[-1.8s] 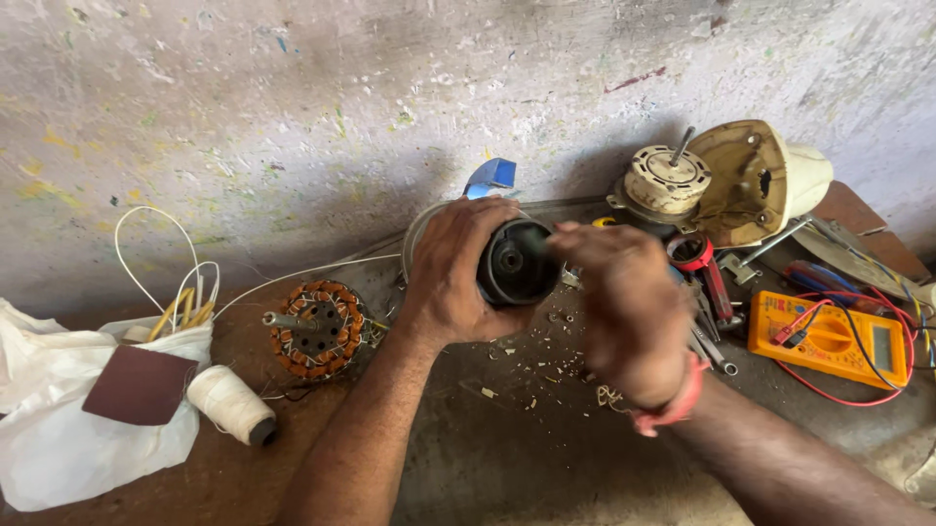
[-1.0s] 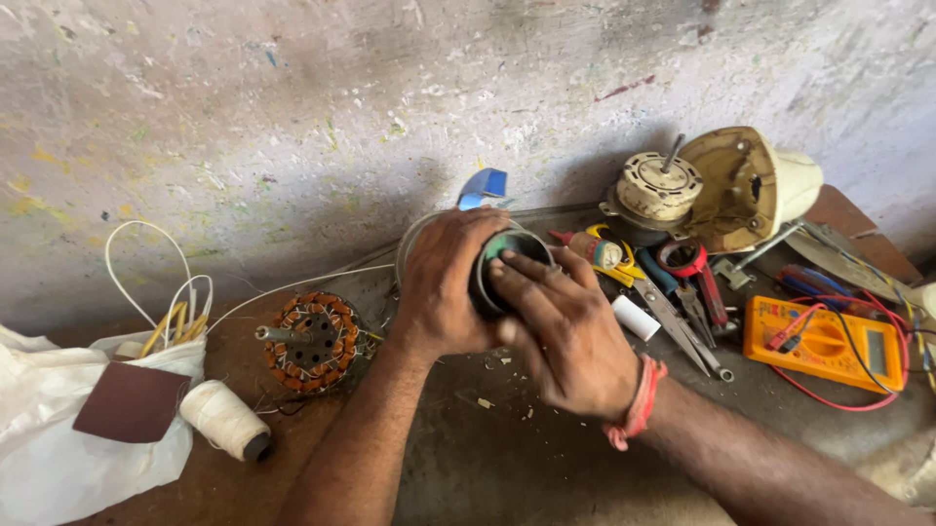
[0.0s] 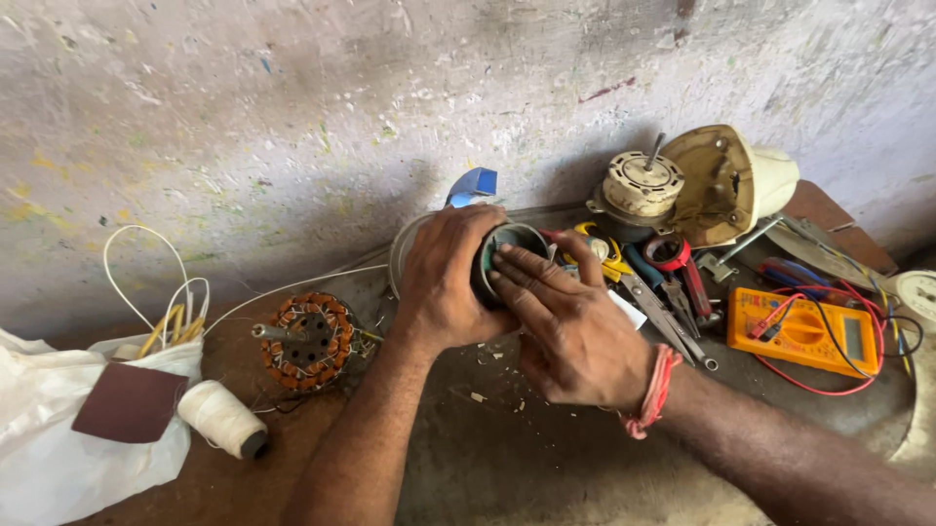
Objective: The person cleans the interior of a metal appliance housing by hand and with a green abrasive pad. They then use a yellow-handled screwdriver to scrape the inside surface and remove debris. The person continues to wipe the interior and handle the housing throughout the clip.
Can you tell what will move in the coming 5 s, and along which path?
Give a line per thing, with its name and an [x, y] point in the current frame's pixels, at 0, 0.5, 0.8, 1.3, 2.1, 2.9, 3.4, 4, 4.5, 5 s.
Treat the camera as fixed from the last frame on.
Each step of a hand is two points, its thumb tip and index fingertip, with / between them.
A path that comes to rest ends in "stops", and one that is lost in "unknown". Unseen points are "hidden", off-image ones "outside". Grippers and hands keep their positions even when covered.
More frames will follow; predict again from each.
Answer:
small green abrasive pad: [493, 254] [503, 239] [500, 235] [495, 238] [499, 231] [493, 244] [495, 237] [498, 234] [499, 248] [495, 245]
right hand: [532, 342]/[496, 276] [536, 319]/[512, 264] [529, 328]/[503, 250] [522, 324]/[497, 248] [526, 319]/[496, 254] [528, 331]/[485, 263] [538, 312]/[502, 247] [533, 303]/[507, 235] [531, 310]/[491, 253] [540, 312]/[500, 252]

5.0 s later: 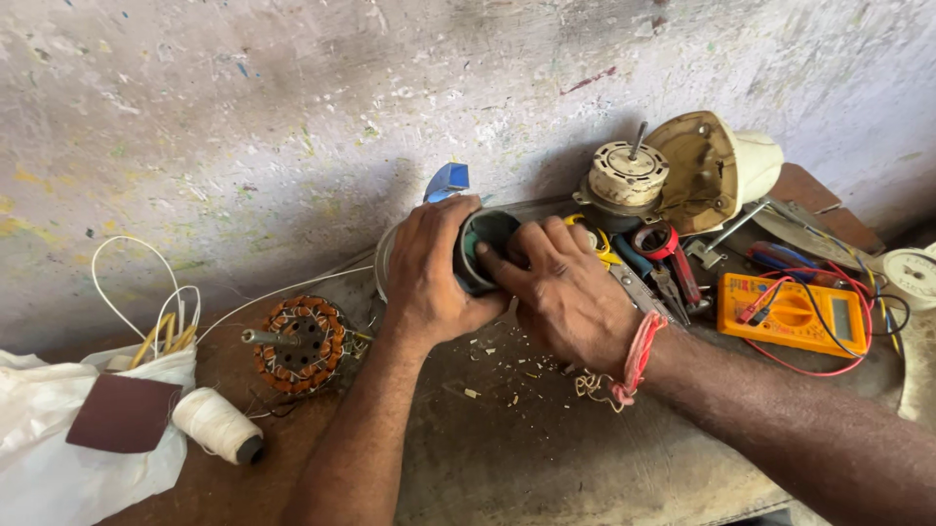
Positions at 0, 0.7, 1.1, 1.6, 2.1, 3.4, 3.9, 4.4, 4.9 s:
metal mixer jar with dark base and blue handle: [474, 248] [474, 249] [474, 253] [473, 264] [479, 275] [464, 264] stops
small green abrasive pad: [477, 241] [478, 241] [486, 241] [608, 234] [571, 265] [476, 251] [481, 257] [476, 248] [479, 255]
left hand: [500, 280]/[473, 201] [500, 281]/[472, 201] [500, 288]/[473, 203] [508, 293]/[471, 215] [521, 306]/[482, 229] [523, 296]/[441, 219] [506, 292]/[457, 227] [507, 284]/[446, 226] [508, 282]/[451, 227]
right hand: [524, 306]/[481, 248] [523, 304]/[477, 253] [525, 299]/[485, 239] [626, 253]/[643, 249] [586, 293]/[589, 287] [488, 248]/[497, 236] [492, 257]/[489, 237] [483, 258]/[486, 241] [488, 261]/[487, 247]

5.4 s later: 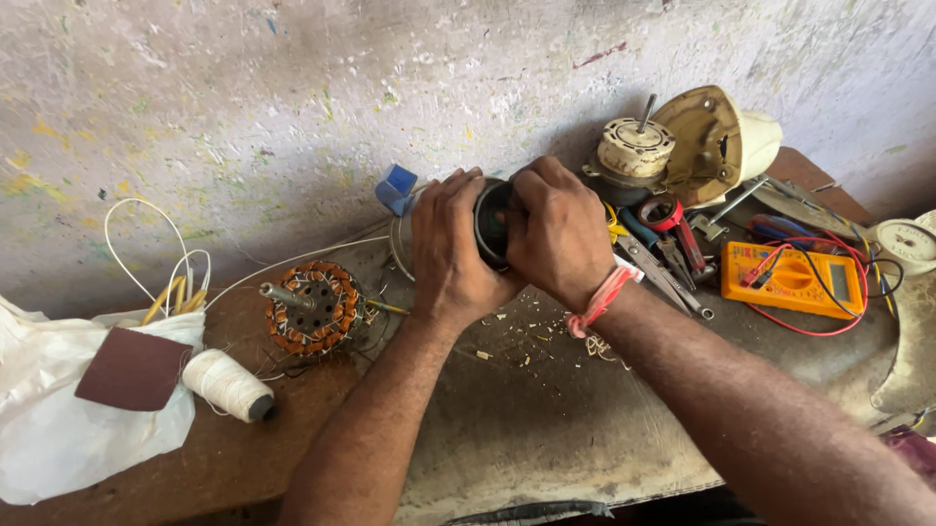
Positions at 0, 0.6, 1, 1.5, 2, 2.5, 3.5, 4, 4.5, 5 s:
right hand: [514, 208]/[520, 202] [509, 230]/[512, 211] [509, 234]/[515, 219] [511, 231]/[519, 216] [519, 216]/[527, 210] [515, 222]/[525, 216] [514, 227]/[527, 217] [520, 216]/[537, 210] [520, 208]/[532, 202] [520, 201]/[538, 200]

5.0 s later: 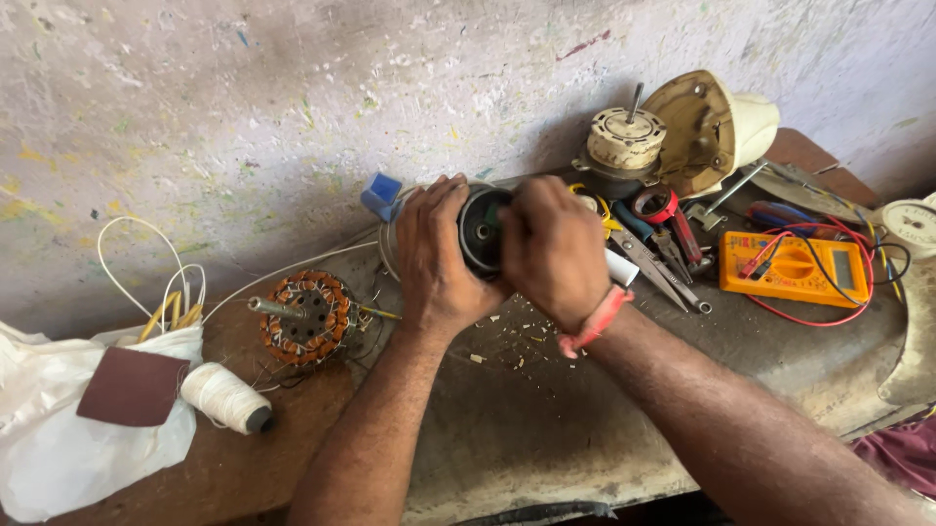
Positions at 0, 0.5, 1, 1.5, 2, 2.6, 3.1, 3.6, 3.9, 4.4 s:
small green abrasive pad: [496, 216] [552, 257] [539, 206] [519, 232] hidden hidden hidden hidden hidden hidden
left hand: [513, 242]/[462, 185] [509, 281]/[482, 182] [520, 278]/[475, 181] [518, 259]/[461, 183] [509, 242]/[467, 193] [489, 242]/[463, 193] [492, 238]/[462, 193] [501, 243]/[461, 193] [508, 246]/[463, 192] [511, 246]/[461, 193]
right hand: [502, 210]/[520, 208] [560, 246]/[558, 255] [548, 198]/[549, 212] [525, 238]/[538, 234] [494, 253]/[494, 234] [495, 249]/[501, 241] [491, 229]/[496, 218] [488, 231]/[497, 221] [493, 224]/[496, 212] [492, 234]/[492, 217]

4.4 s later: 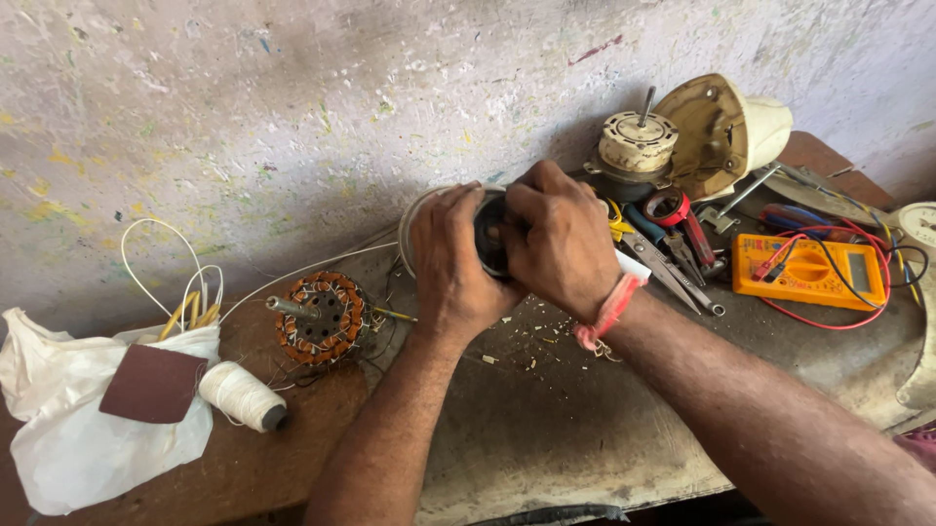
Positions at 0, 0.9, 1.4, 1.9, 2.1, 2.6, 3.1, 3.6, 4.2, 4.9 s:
metal mixer jar with dark base and blue handle: [487, 234] [488, 233] [491, 234] [490, 230] [492, 233] [493, 225] [495, 227] [498, 230] [497, 233] [495, 252]
small green abrasive pad: hidden hidden hidden hidden hidden hidden hidden hidden [533, 210] [577, 216]
left hand: [527, 240]/[478, 186] [521, 242]/[481, 188] [530, 242]/[485, 186] [532, 239]/[483, 185] [525, 239]/[486, 183] [530, 235]/[486, 178] [539, 239]/[490, 180] [539, 248]/[490, 186] [542, 257]/[493, 184] [517, 301]/[499, 197]
right hand: [508, 228]/[509, 211] [512, 237]/[508, 222] [517, 227]/[513, 215] [508, 225]/[514, 213] [514, 236]/[515, 222] [514, 221]/[515, 209] [518, 221]/[521, 207] [518, 234]/[526, 221] [542, 212]/[549, 207] [584, 199]/[550, 211]

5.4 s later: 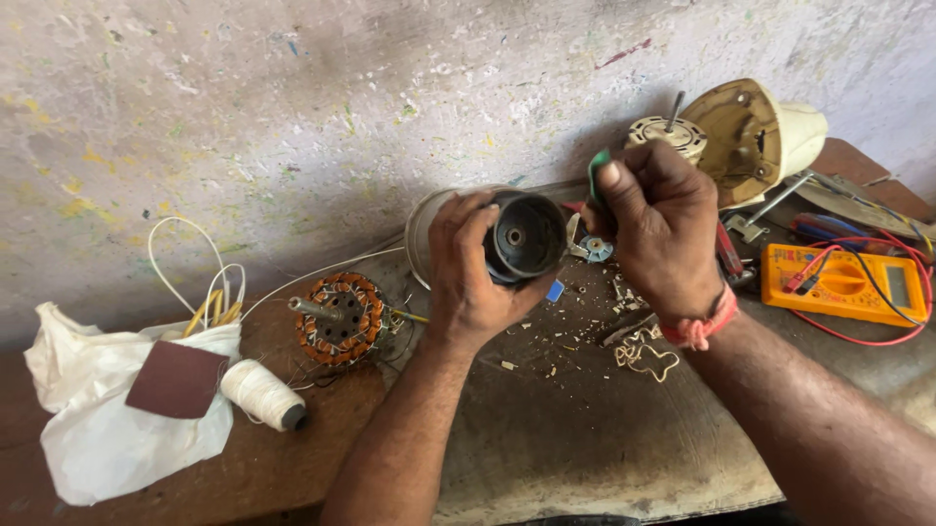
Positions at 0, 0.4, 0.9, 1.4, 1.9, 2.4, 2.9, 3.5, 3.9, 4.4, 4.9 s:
metal mixer jar with dark base and blue handle: [506, 238] [502, 241] [522, 246] stops
small green abrasive pad: [598, 175] [542, 238] hidden hidden hidden hidden hidden hidden hidden hidden hidden
left hand: [560, 251]/[497, 204] [552, 264]/[496, 194] [553, 255]/[519, 196] [558, 257]/[525, 202] [576, 261]/[524, 199] [575, 255]/[521, 196] [564, 259]/[525, 202] [572, 263]/[524, 200] [562, 251]/[525, 196] [570, 262]/[527, 203] [566, 255]/[527, 201]
right hand: [604, 167]/[605, 185] [558, 239]/[560, 229] [542, 254]/[537, 232] [549, 235]/[548, 220] [545, 227]/[549, 218] [548, 223]/[554, 215] [550, 255]/[551, 238] [545, 234]/[550, 220] [550, 247]/[553, 223] stops

